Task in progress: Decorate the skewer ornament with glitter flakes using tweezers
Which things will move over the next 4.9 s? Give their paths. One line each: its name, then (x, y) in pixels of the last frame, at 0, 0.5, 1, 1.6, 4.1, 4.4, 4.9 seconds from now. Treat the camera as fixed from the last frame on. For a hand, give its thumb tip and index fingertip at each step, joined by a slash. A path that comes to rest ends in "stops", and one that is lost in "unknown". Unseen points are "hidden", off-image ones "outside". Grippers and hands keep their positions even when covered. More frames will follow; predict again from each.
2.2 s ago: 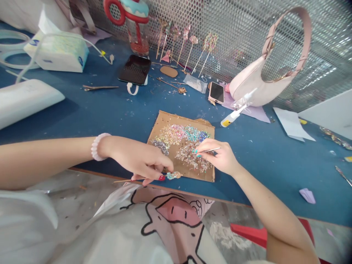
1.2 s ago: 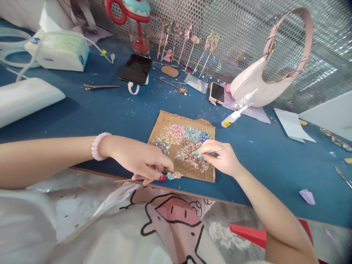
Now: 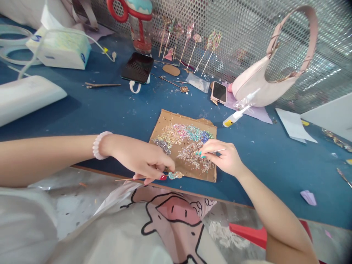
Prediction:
thin metal tweezers: (213, 152) (211, 151) (211, 152) (211, 152) (209, 159) stops
left hand: (159, 180)/(171, 183) (160, 184)/(171, 185) (158, 182)/(169, 184) (156, 183)/(169, 186) (168, 172)/(176, 173) (168, 173)/(177, 177) (167, 172)/(177, 177)
right hand: (201, 154)/(201, 157) (200, 154)/(199, 157) (200, 154)/(199, 157) (200, 153)/(199, 157) (195, 163)/(192, 163) stops

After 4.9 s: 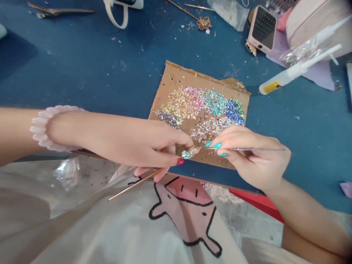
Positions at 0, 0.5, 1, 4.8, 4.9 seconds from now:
thin metal tweezers: (244, 149) (245, 154) (247, 156) (251, 176) (250, 176)
left hand: (176, 158)/(189, 162) (177, 167)/(188, 164) (180, 162)/(189, 162) unknown
right hand: (216, 150)/(215, 153) (214, 152)/(214, 157) (215, 154)/(216, 157) (212, 162)/(214, 167) (213, 162)/(214, 168)

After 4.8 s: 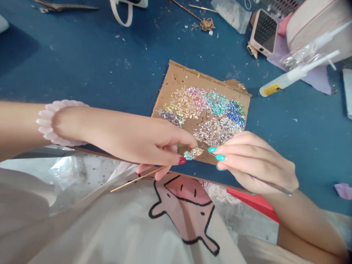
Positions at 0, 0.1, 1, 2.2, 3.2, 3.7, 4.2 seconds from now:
gold skewer with glittery ornament: hidden (190, 155) (184, 182) (179, 157) (188, 150) (189, 154) (176, 187)
thin metal tweezers: (252, 175) (252, 175) (256, 159) (242, 134) (239, 148) (246, 135) (235, 136)
right hand: (214, 162)/(216, 166) (215, 161)/(217, 167) (226, 154)/(227, 158) (222, 132)/(221, 137) (219, 147)/(219, 152) (222, 137)/(223, 140) (216, 136)/(214, 139)

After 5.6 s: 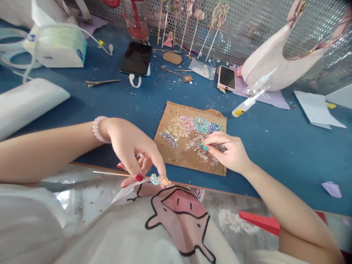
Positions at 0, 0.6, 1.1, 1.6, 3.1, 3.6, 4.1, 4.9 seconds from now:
gold skewer with glittery ornament: (157, 180) (167, 177) (169, 179) stops
thin metal tweezers: (217, 144) (218, 147) (216, 148) (216, 147) (216, 152) (216, 148) (217, 149) (217, 151)
left hand: (144, 183)/(173, 191) (147, 185)/(183, 191) (153, 186)/(183, 189) (152, 186)/(187, 188) (152, 186)/(184, 190) stops
right hand: (205, 144)/(205, 148) (205, 148)/(205, 151) (204, 148)/(203, 152) (203, 148)/(202, 151) (203, 153)/(201, 158) (203, 149)/(202, 152) (204, 148)/(203, 153) (203, 151)/(203, 157)

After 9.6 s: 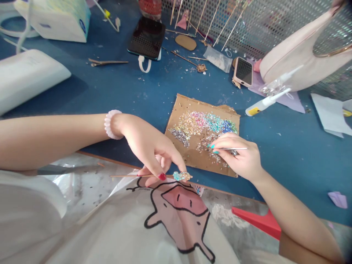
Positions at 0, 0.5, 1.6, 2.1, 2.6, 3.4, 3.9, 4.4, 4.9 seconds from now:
thin metal tweezers: (230, 149) (231, 149) (231, 152) (234, 150) (234, 152) (236, 151) (236, 152) (241, 148) (240, 150)
left hand: (159, 178)/(191, 187) (158, 183)/(195, 192) (160, 180)/(196, 188) (158, 183)/(197, 190) (159, 178)/(197, 187) (162, 182)/(189, 192) (160, 183)/(194, 190) (159, 183)/(196, 193) (162, 182)/(195, 193)
right hand: (214, 147)/(212, 151) (215, 147)/(212, 151) (215, 150)/(212, 155) (217, 148)/(215, 153) (217, 151)/(216, 156) (220, 150)/(219, 155) (220, 151)/(219, 156) (224, 149)/(223, 153) (224, 153)/(225, 157)

